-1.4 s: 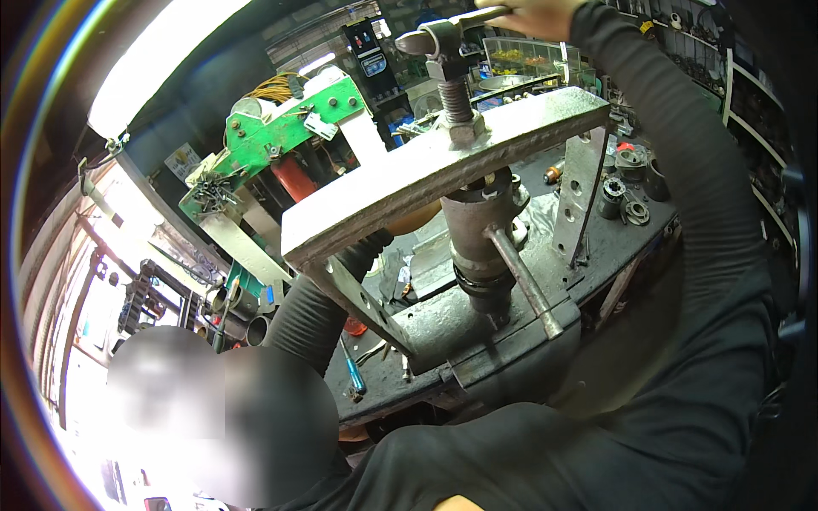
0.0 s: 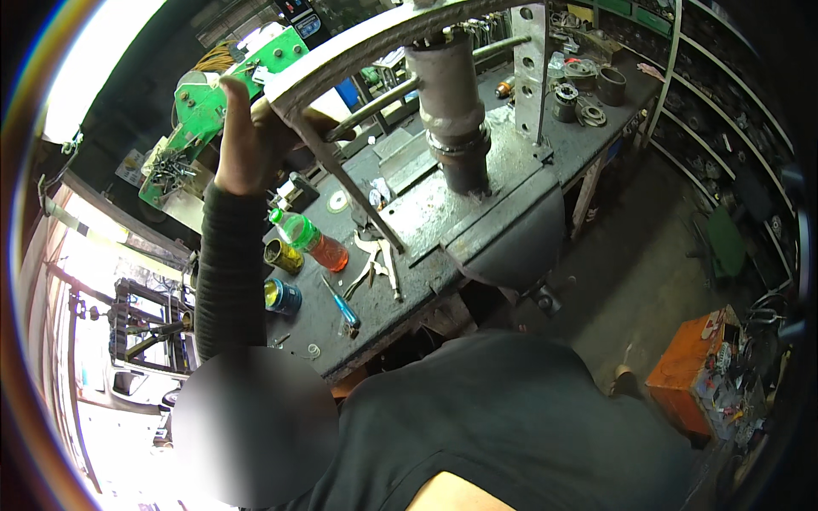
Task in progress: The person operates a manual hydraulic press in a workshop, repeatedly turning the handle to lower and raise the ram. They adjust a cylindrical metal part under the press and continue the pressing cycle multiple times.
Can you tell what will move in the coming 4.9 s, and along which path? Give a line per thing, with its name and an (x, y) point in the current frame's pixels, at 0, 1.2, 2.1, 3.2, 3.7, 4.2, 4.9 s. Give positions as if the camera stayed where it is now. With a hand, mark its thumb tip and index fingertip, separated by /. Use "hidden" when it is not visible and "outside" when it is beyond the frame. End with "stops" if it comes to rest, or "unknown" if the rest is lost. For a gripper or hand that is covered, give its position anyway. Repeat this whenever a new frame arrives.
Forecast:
steel ring wrench with hooked tip: hidden (630, 267) (603, 264) (505, 254) (511, 242) (523, 251) (543, 190)
left hand: (217, 81)/(323, 94) (451, 453)/(449, 457) (583, 279)/(614, 220) (529, 249)/(509, 231) (539, 237)/(518, 221) (537, 242)/(519, 225) (555, 200)/(535, 181)
right hand: (619, 364)/(613, 370) (630, 279)/(632, 271) (718, 410)/(682, 327) (508, 413)/(513, 364) (499, 429)/(508, 353) (501, 423)/(528, 373) (597, 411)/(560, 291)

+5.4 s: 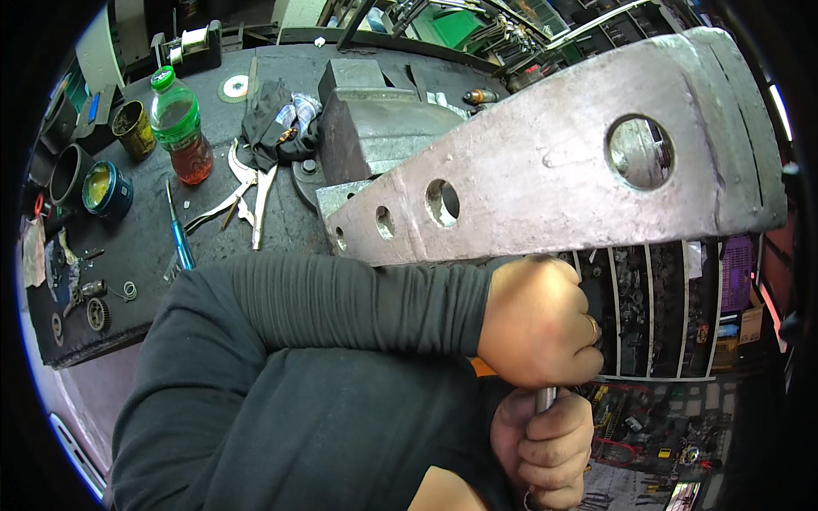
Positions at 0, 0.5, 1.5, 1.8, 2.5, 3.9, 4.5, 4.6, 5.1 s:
steel ring wrench with hooked tip: (547, 386) (540, 375) (545, 375) (544, 370) (539, 371) (561, 382) (570, 372) (569, 368) (547, 387)
left hand: (550, 367)/(555, 355) (543, 363)/(544, 348) (552, 365)/(555, 345) (551, 357)/(558, 338) (550, 362)/(546, 340) (569, 363)/(566, 349) (575, 351)/(574, 336) (574, 348)/(577, 332) (549, 373)/(557, 357)
right hand: outside/(532, 483) outside/(522, 478) outside/(527, 477) outside/(537, 490) outside/(530, 471) outside/(553, 493) outside/(575, 484) outside/(575, 484) outside/(536, 485)

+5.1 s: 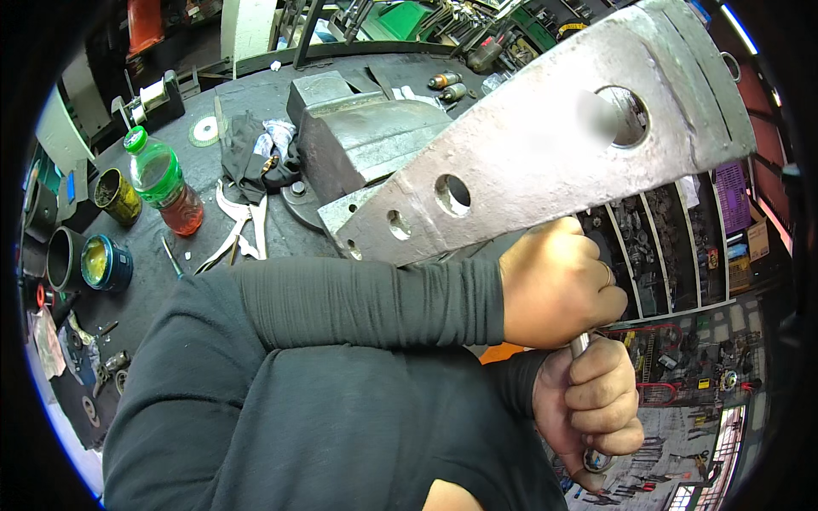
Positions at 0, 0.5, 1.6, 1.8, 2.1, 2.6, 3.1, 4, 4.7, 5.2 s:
steel ring wrench with hooked tip: (579, 340) (576, 324) (586, 322) (581, 312) (583, 311) (599, 308) (588, 306) (590, 300) (589, 301) (583, 300)
left hand: (577, 328)/(581, 310) (578, 310)/(576, 297) (582, 310)/(583, 298) (576, 302)/(580, 289) (583, 295)/(582, 282) (597, 283)/(593, 273) (581, 297)/(584, 285) (588, 292)/(588, 279) (596, 284)/(584, 287) (588, 289)/(581, 286)
right hand: (586, 497)/(591, 435) (597, 481)/(596, 420) (609, 471)/(604, 414) (612, 450)/(603, 400) (623, 446)/(611, 398) (647, 448)/(634, 399) (622, 428)/(610, 392) (646, 411)/(624, 380) (641, 411)/(616, 385) (637, 404)/(613, 381)

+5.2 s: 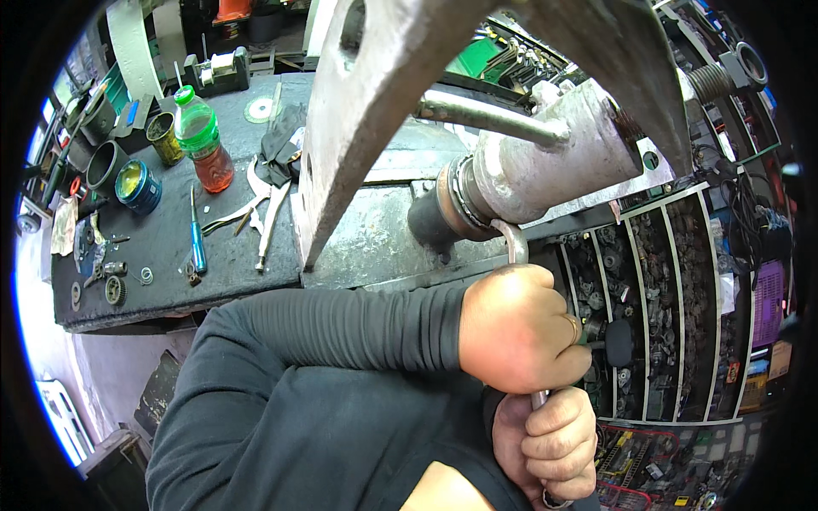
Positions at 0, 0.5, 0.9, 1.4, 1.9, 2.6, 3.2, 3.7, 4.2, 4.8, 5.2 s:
steel ring wrench with hooked tip: (538, 376) (549, 377) (565, 392) (544, 373) (561, 375) (573, 371) (565, 355) (582, 357) (587, 356) (581, 352) (563, 333)
left hand: (551, 366)/(540, 358) (569, 355)/(559, 346) (590, 367)/(563, 369) (557, 357)/(549, 350) (574, 352)/(564, 345) (581, 353)/(571, 348) (573, 335)/(565, 333) (580, 335)/(575, 324) (588, 322)/(584, 314) (590, 325)/(582, 325) (578, 312)/(565, 316)
right hand: outside/(540, 482) (589, 508)/(575, 473) outside/(567, 500) outside/(551, 477) outside/(572, 485) (578, 506)/(585, 461) (594, 481)/(589, 441) (616, 489)/(600, 450) (621, 496)/(613, 442) (613, 476)/(596, 439) (607, 449)/(586, 418)

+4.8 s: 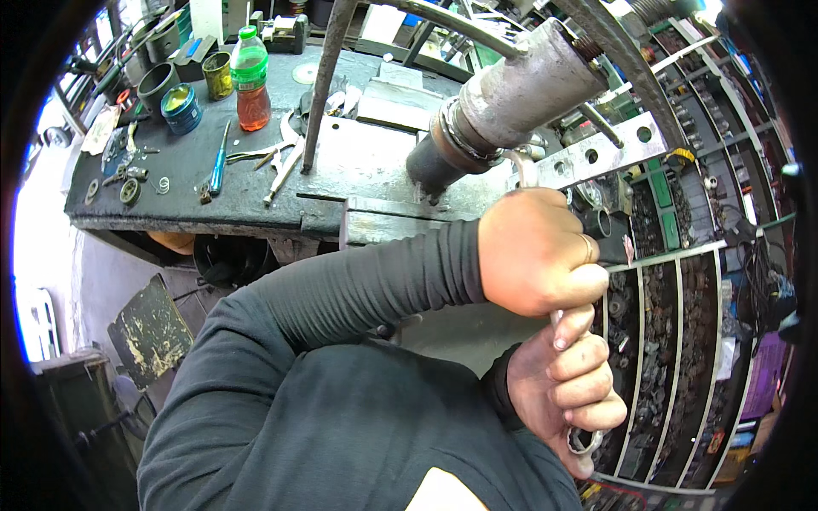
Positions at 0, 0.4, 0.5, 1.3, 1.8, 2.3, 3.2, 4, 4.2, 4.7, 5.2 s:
steel ring wrench with hooked tip: (556, 304) (539, 286) (542, 284) (558, 283) (586, 285) (568, 284) (585, 271) (577, 263) (587, 257) stops
left hand: (571, 286)/(559, 277) (560, 274)/(543, 270) (564, 273)/(545, 271) (563, 276)/(556, 267) (589, 259)/(576, 250) (573, 277)/(566, 269) (583, 262)/(576, 249) (577, 260)/(576, 252) (584, 256)/(582, 244) stops
right hand: (582, 476)/(565, 419) (578, 441)/(556, 394) (584, 438)/(560, 396) (611, 442)/(583, 399) (665, 420)/(638, 382) (617, 432)/(595, 390) (653, 417)/(629, 374) (635, 388)/(618, 348) (647, 380)/(632, 340) (642, 385)/(625, 343) (649, 387)/(631, 347)

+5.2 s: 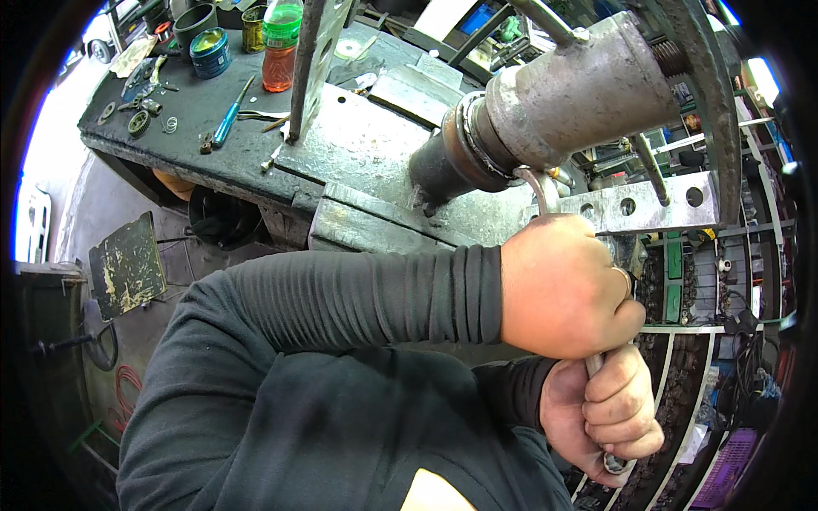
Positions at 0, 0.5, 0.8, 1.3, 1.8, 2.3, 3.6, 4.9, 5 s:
steel ring wrench with hooked tip: (588, 327) (600, 327) (600, 326) (545, 375) (489, 405) (554, 371) (565, 321) (593, 326) (593, 325)
left hand: (589, 323)/(590, 312) (595, 322)/(595, 307) (596, 317)/(596, 305) (567, 350)/(549, 357) (465, 396)/(492, 392) (562, 329)/(558, 338) (570, 311)/(575, 302) (588, 324)/(593, 307) (588, 323)/(593, 307)
right hand: (614, 492)/(610, 442) (627, 495)/(624, 444) (636, 489)/(628, 441) (557, 503)/(539, 468) (547, 476)/(530, 447) (572, 483)/(550, 455) (625, 458)/(585, 435) (666, 462)/(630, 441) (665, 461)/(630, 440)

